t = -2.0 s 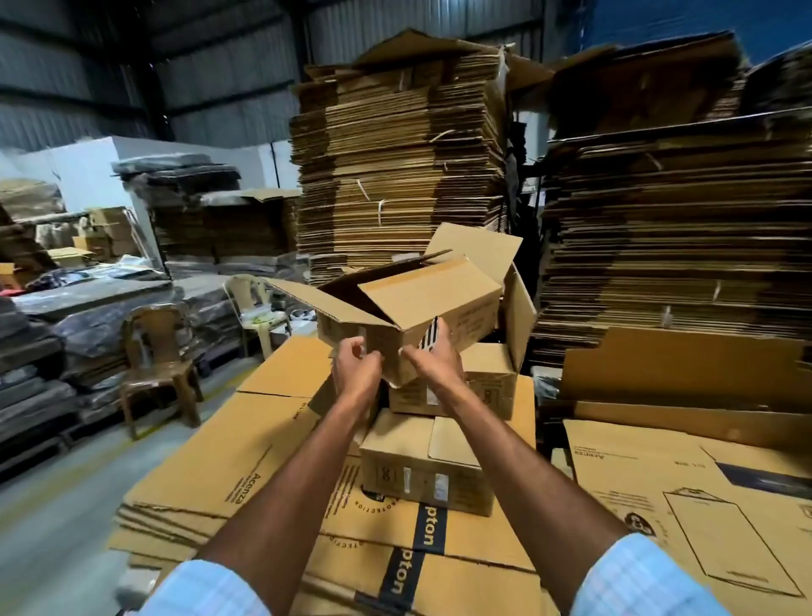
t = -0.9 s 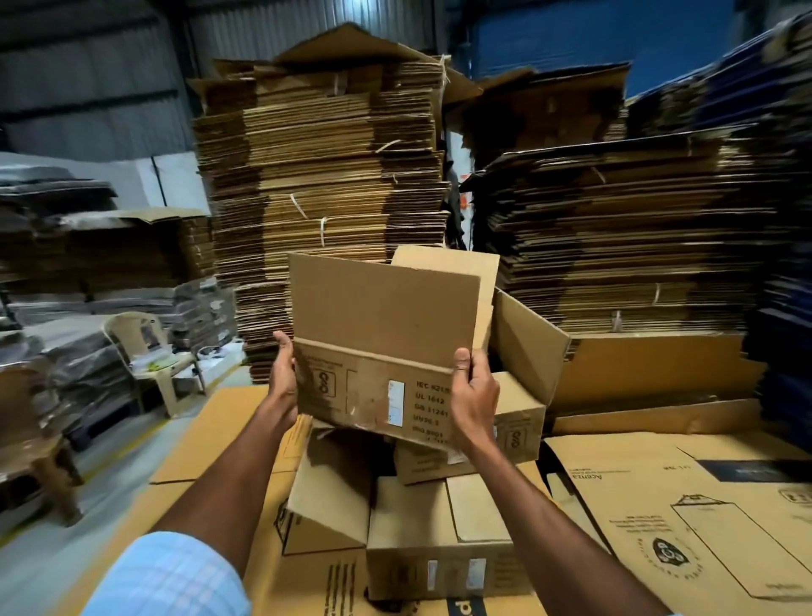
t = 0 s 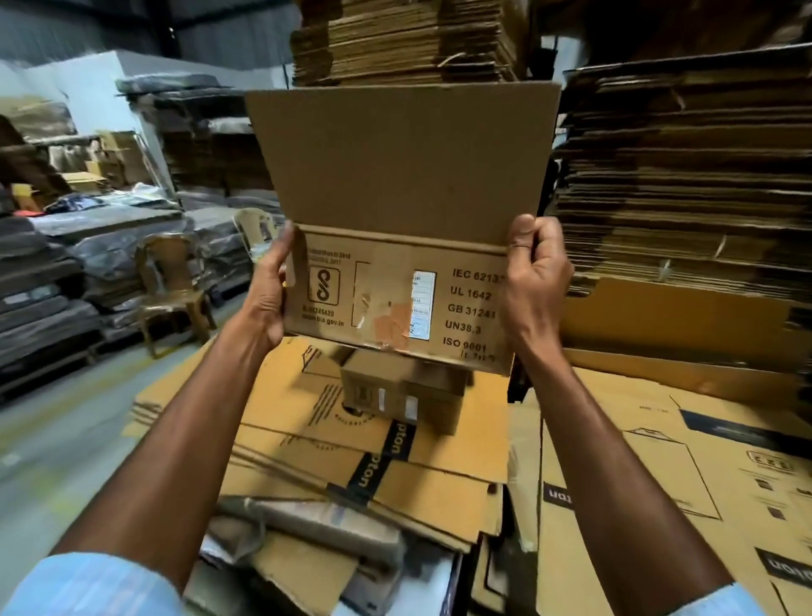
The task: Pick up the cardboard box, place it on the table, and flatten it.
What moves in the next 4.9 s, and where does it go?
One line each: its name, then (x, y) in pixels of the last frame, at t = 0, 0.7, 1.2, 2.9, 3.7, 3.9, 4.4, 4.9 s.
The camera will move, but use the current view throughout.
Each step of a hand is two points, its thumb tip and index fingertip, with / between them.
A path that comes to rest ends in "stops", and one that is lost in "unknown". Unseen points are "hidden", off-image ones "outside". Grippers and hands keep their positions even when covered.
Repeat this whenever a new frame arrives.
brown cardboard battery box with narrow white label and orange tape patch: (403, 260) (395, 561) outside hidden hidden hidden hidden hidden
left hand: (294, 225)/(329, 250) outside unknown
right hand: (524, 213)/(512, 240) (591, 396)/(559, 433) outside unknown

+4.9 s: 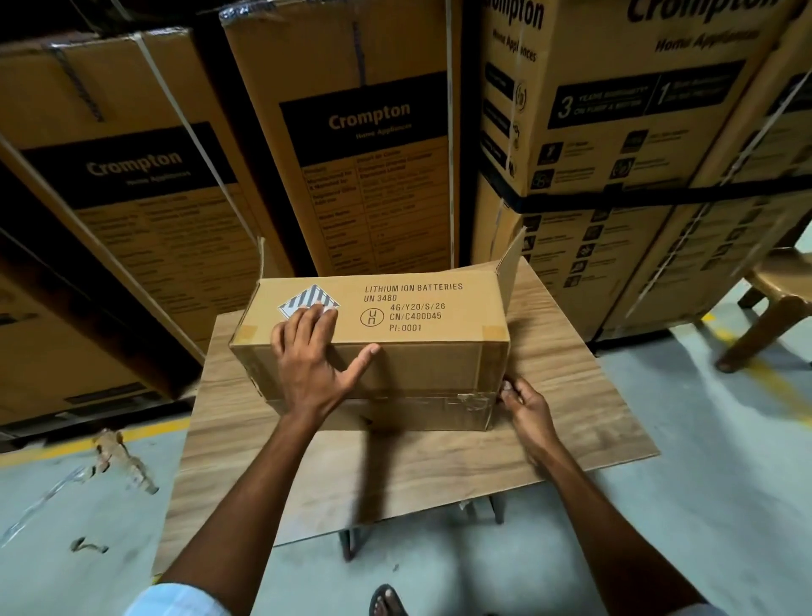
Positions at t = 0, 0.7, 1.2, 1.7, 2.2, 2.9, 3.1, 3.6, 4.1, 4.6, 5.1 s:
brown cardboard battery box with narrow white label and orange tape patch: (378, 349) (377, 352) (373, 322) (395, 341) (389, 350) (393, 346) (394, 345) (399, 344) (397, 345) stops
left hand: (369, 340)/(328, 313) (281, 315)/(244, 311) (225, 303)/(251, 313) (267, 328)/(280, 332) (288, 374)/(287, 366) (306, 362)/(299, 361) (304, 363)/(299, 361) (296, 363)/(299, 369) (297, 362)/(302, 368) (302, 347)/(311, 362) (345, 331)/(345, 343)
right hand: (502, 389)/(493, 375) (466, 394)/(493, 373) (477, 293)/(511, 282) (471, 278)/(493, 284) (434, 338)/(459, 314) (307, 356)/(295, 347) (305, 357)/(296, 354) (301, 359)/(302, 351) (333, 351)/(344, 344) (359, 345)/(369, 339) (357, 342)/(372, 339)

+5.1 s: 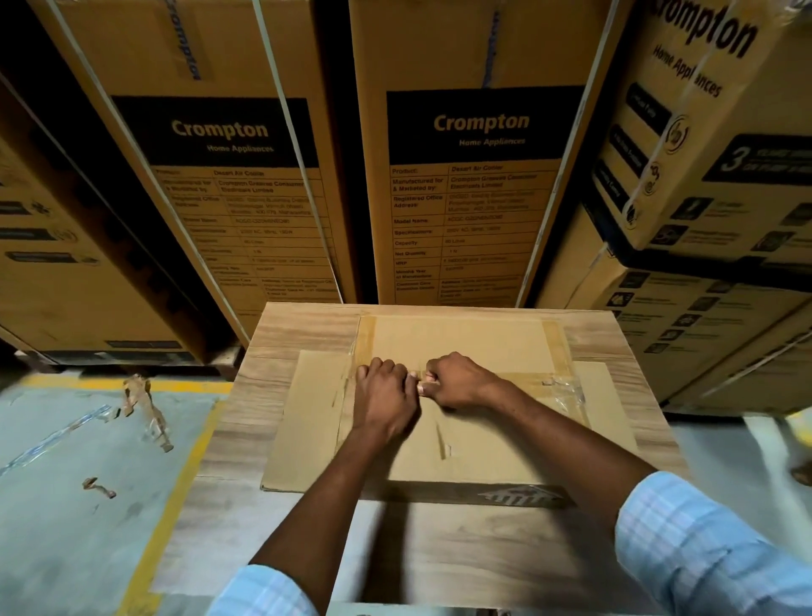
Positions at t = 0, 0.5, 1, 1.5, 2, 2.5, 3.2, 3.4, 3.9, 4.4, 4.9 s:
brown cardboard battery box with narrow white label and orange tape patch: (457, 406) (463, 410) (460, 414) (458, 413) (461, 414) (467, 411) (465, 413) (467, 412) (465, 417) (461, 423) (458, 463)
left hand: (408, 372)/(403, 383) (400, 381)/(395, 395) (496, 382)/(490, 390) (499, 381)/(489, 395) (530, 386)/(504, 404) (529, 386)/(506, 404) (531, 387)/(501, 400) (534, 386)/(503, 400) (557, 406)/(515, 402) (574, 447)/(525, 441) outside/(540, 595)
right hand: (419, 388)/(435, 388) (506, 388)/(515, 393) (538, 396)/(549, 399) (583, 395)/(565, 398) (581, 392)/(570, 390) (605, 378)/(606, 376) (607, 368)/(599, 360) (597, 383)/(594, 389) (584, 404)/(568, 412) (574, 399)/(570, 404) (499, 428)/(526, 401)

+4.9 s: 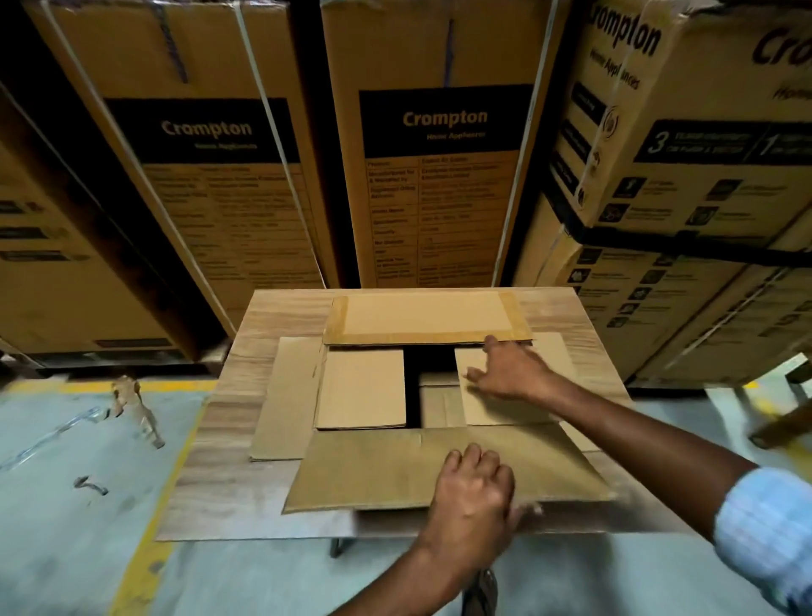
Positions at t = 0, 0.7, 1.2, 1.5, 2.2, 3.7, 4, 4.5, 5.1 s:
brown cardboard battery box with narrow white label and orange tape patch: (429, 400) (433, 398) (434, 387) (436, 378) (440, 374) (434, 378) (439, 385) (431, 393) (438, 393)
left hand: (530, 512)/(496, 493) (438, 408)/(421, 397) (409, 408)/(398, 360) (389, 371)/(380, 330) (325, 350)/(318, 336) (306, 402)/(299, 379) (299, 430)/(298, 397) (288, 439)/(274, 404) (290, 439)/(281, 406)
right hand: (464, 371)/(488, 351) (465, 389)/(477, 363) (472, 382)/(476, 367) (511, 348)/(511, 322) (569, 363)/(602, 329) (556, 403)/(568, 387) (555, 427)/(603, 383) (505, 264)/(538, 233) (568, 367)/(601, 277)

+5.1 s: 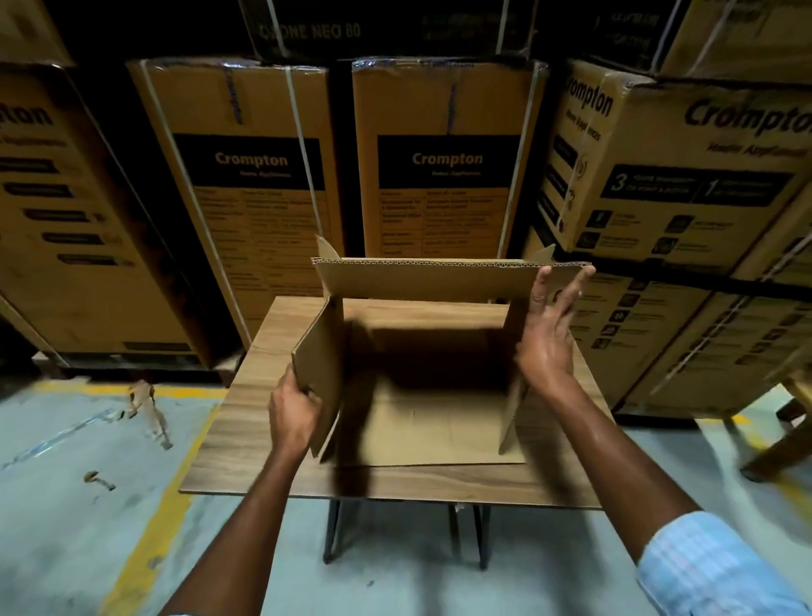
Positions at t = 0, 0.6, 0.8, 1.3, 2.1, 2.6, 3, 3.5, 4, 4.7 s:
brown cardboard battery box with narrow white label and orange tape patch: (429, 358) (409, 362) (404, 347) (403, 379) (409, 382) (367, 380) (323, 374) (326, 377) (293, 375) (302, 383)
left hand: (306, 395)/(301, 369) (326, 389)/(319, 375) (319, 391)/(306, 372) (289, 435)/(291, 430) (319, 443)/(320, 445) (313, 460)/(316, 458) (241, 462)/(231, 479) (249, 428)/(216, 391) (252, 456)/(204, 450) (329, 436)/(314, 420)
right hand: (533, 343)/(551, 265) (523, 360)/(526, 320) (498, 354)/(500, 314) (450, 420)/(429, 397) (461, 428)/(453, 454) (371, 435)/(384, 442) (390, 405)/(400, 406) (348, 457)/(391, 449) (362, 434)/(384, 418) (393, 439)/(422, 433)

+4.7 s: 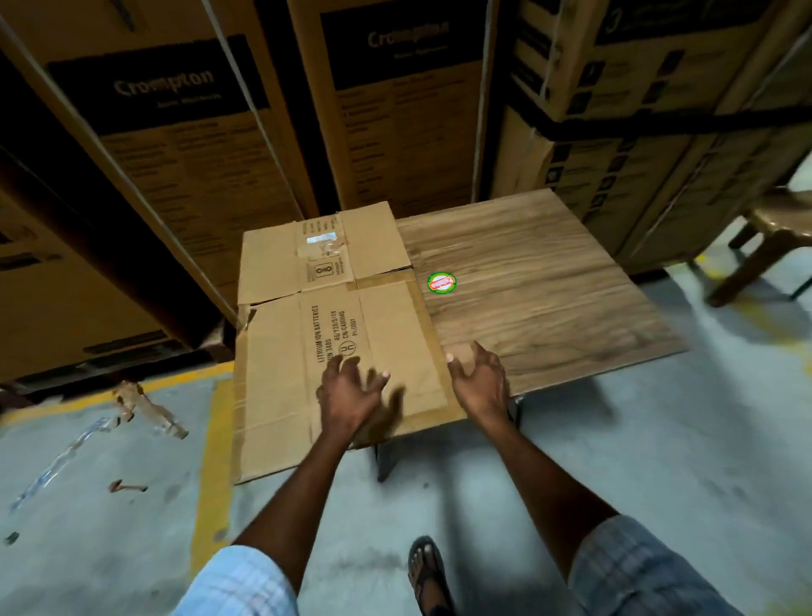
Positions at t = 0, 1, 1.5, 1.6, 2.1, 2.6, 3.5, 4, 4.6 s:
left hand: (387, 373)/(359, 364) outside unknown

